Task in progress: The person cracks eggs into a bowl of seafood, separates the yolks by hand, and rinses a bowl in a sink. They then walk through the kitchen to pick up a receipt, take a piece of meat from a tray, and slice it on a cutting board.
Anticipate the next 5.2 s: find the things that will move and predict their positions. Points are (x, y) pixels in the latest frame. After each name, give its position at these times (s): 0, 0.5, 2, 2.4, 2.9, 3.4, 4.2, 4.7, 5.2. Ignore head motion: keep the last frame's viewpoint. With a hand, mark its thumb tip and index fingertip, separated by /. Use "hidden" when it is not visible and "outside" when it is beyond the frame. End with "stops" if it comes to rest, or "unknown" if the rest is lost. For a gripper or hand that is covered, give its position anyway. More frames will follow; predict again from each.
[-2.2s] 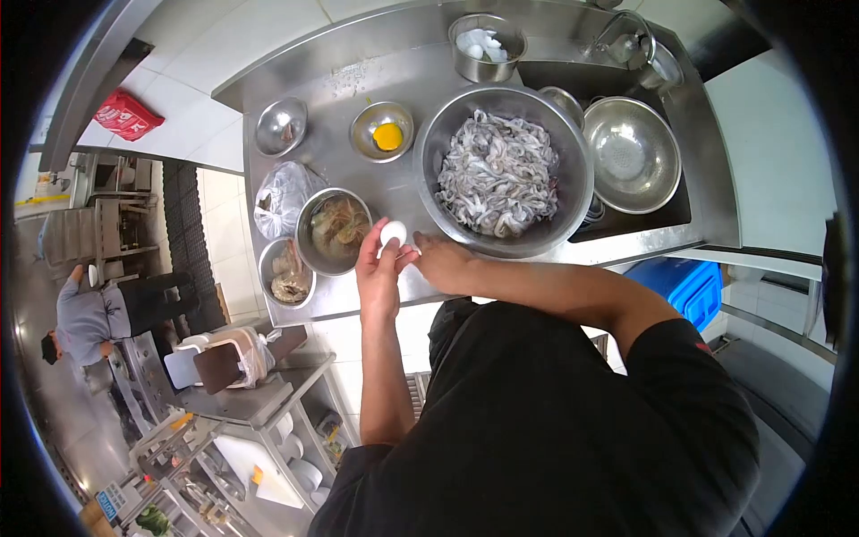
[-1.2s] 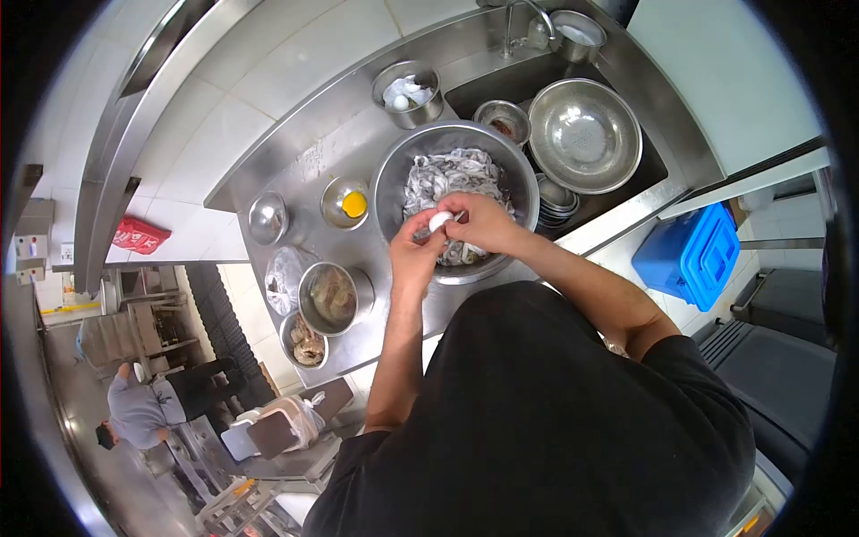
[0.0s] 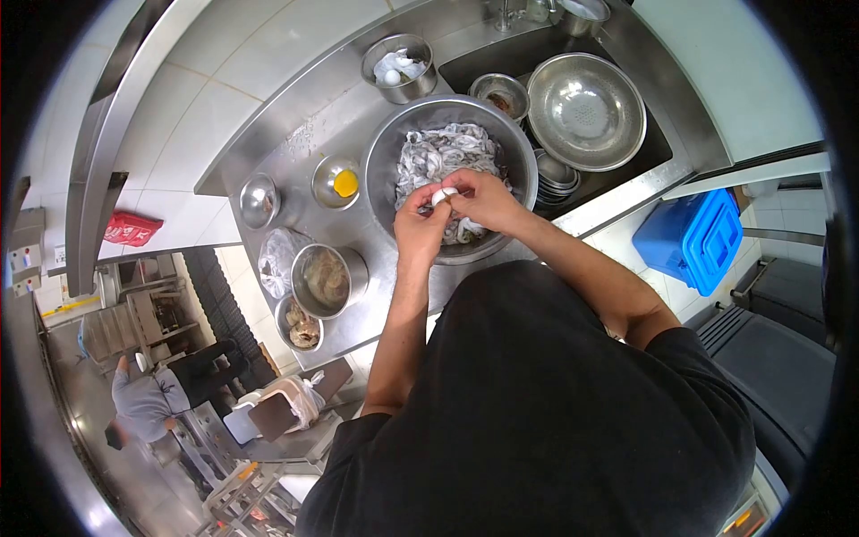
white egg (shell): (444, 196) (443, 199) (437, 187) (438, 184) (438, 183) (443, 187) (436, 177) (413, 151) (356, 166)
egg yolk: hidden hidden (449, 191) (451, 187) (450, 184) (455, 183) (449, 171) (445, 157) (442, 163)
left hand: (445, 199)/(441, 187) (444, 201)/(441, 192) (440, 187)/(433, 181) (443, 185)/(436, 177) (442, 187)/(434, 176) (452, 198)/(439, 176) (445, 192)/(436, 171) (424, 170)/(407, 149) (367, 181)/(338, 168)
right hand: (449, 198)/(445, 190) (450, 201)/(445, 192) (456, 179)/(444, 180) (457, 168)/(443, 174) (456, 167)/(441, 172) (453, 165)/(439, 171) (449, 147)/(435, 156) (444, 133)/(430, 145) (440, 136)/(426, 151)

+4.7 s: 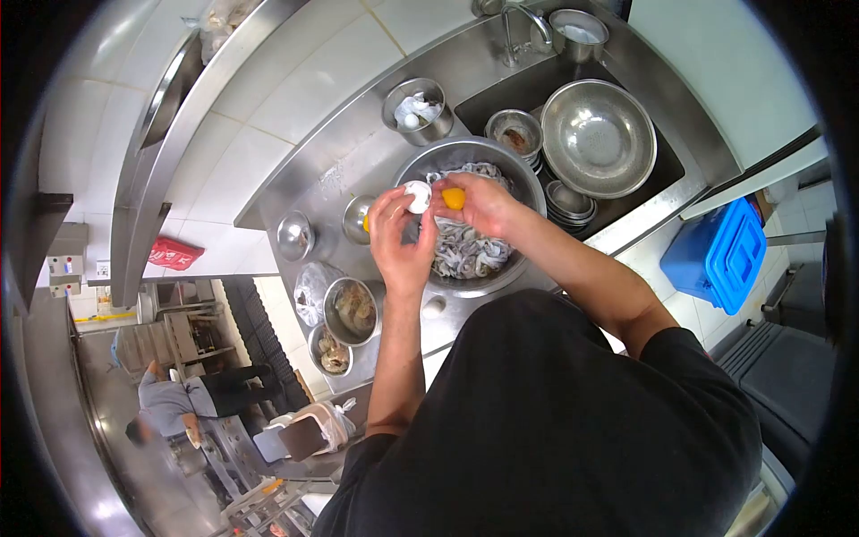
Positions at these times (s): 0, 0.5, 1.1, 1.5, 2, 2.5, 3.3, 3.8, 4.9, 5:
white egg (shell): (417, 196) (372, 210) (328, 313) (336, 311) (349, 292) (346, 311) (349, 343) (348, 331) hidden hidden
egg yolk: (454, 197) (453, 203) (361, 213) (419, 197) (432, 188) (405, 170) (366, 229) hidden hidden hidden
left hand: (428, 212)/(411, 196) (383, 223)/(356, 212) (342, 316)/(319, 317) (349, 316)/(328, 314) (362, 298)/(339, 294) (360, 316)/(339, 312) (363, 346)/(342, 345) (362, 335)/(341, 332) (370, 224)/(364, 219) (391, 283)/(385, 276)
right hand: (451, 176)/(439, 188) (449, 178)/(438, 193) (355, 192)/(349, 208) (406, 176)/(399, 191) (423, 158)/(413, 181) (394, 145)/(386, 165) (344, 211)/(352, 214) (333, 196)/(335, 207) (495, 185)/(481, 196) (486, 193)/(476, 202)

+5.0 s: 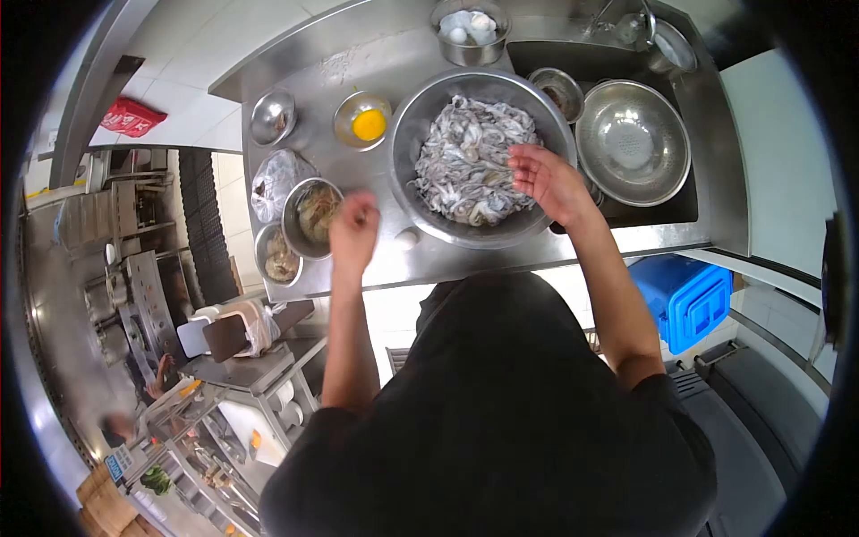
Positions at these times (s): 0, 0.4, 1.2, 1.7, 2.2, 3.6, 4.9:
white egg (shell): (407, 239) (398, 239) (590, 143) (618, 139) (595, 143) (461, 199) (465, 170)
left hand: (379, 205)/(373, 193) (407, 243)/(393, 226) (479, 216)/(466, 170) (445, 225)/(418, 185) (460, 246)/(426, 217) (470, 217)/(459, 189) (462, 186)/(465, 162)
right hand: (529, 150)/(512, 153) (447, 186)/(446, 188) (583, 148)/(589, 134) (603, 147)/(613, 131) (595, 150)/(597, 130) (469, 204)/(455, 196) (464, 180)/(457, 168)

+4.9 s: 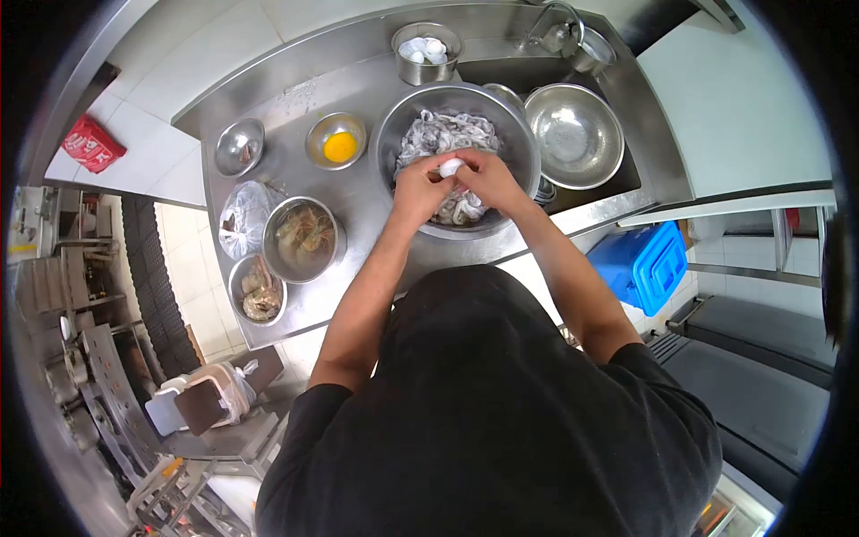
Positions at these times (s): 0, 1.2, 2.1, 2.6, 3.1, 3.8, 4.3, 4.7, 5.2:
white egg (shell): (451, 166) (446, 153) (429, 150) (433, 149) (440, 120) (440, 64) (449, 28) (438, 32) (413, 55)
egg yolk: hidden (472, 158) (459, 152) (454, 143) (457, 129) (478, 93) (480, 95) (482, 111) (482, 129)
left hand: (453, 178)/(453, 157) (463, 150)/(457, 143) (443, 150)/(439, 140) (446, 149)/(440, 138) (447, 124)/(452, 107) (449, 69)/(462, 53) (453, 33)/(479, 17) (446, 33)/(464, 20) (422, 56)/(427, 44)
right hand: (457, 170)/(447, 163) (476, 155)/(463, 150) (469, 139)/(453, 139) (466, 131)/(450, 131) (467, 108)/(447, 108) (483, 67)/(463, 66) (481, 66)/(461, 70) (485, 83)/(464, 87) (484, 104)/(462, 110)

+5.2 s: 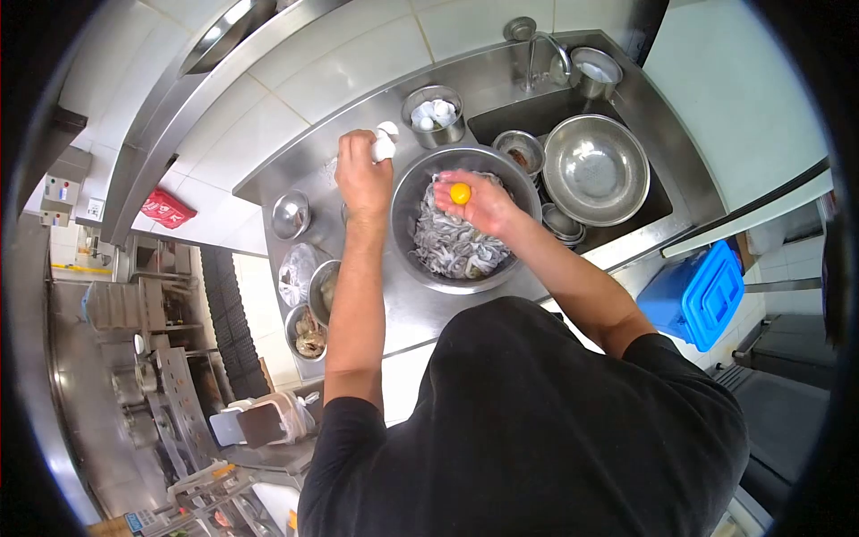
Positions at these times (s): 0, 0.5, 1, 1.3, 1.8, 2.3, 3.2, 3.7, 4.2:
white egg (shell): (384, 142) (404, 117) (437, 112) stops
egg yolk: (460, 193) (458, 204) (463, 201) (446, 203) (404, 210) (351, 220) hidden hidden hidden
left hand: (378, 148)/(372, 142) (399, 118)/(391, 109) (413, 131)/(392, 123) (380, 232)/(375, 227) (383, 314)/(383, 307) (375, 313)/(375, 307) (552, 124)/(545, 122) (551, 103)/(553, 103) (565, 158)/(563, 160)
right hand: (458, 169)/(442, 178) (459, 178)/(443, 189) (462, 182)/(446, 189) (448, 185)/(435, 192) (405, 186)/(397, 195) (365, 173)/(360, 180) (547, 100)/(549, 88) (565, 97)/(555, 95) (538, 88)/(536, 79)

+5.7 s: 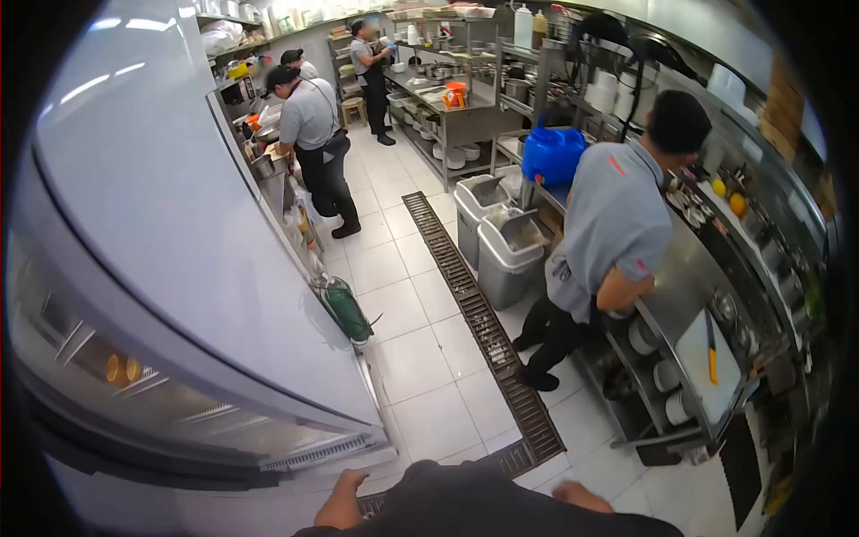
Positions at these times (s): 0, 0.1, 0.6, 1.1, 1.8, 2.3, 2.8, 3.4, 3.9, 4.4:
white paper receipt: hidden hidden hidden (444, 24) (444, 24) (444, 24) (444, 24) (443, 26) (438, 25) (411, 37)
left hand: (369, 473)/(362, 477) (368, 462)/(362, 468) (389, 377)/(384, 386) (381, 273)/(379, 281) (380, 225)/(378, 232) (382, 172)/(381, 176) (384, 160)/(382, 165) (372, 127)/(371, 130) (374, 120)/(372, 124) (378, 113)/(376, 116)
right hand: (550, 493)/(552, 491) (528, 430)/(530, 424) (484, 312)/(484, 301) (497, 302)/(500, 305) (449, 174)/(449, 173) (446, 129)/(448, 130) (444, 32)/(450, 33) (446, 27)/(448, 29) (440, 26)/(443, 26) (412, 39)/(414, 38)

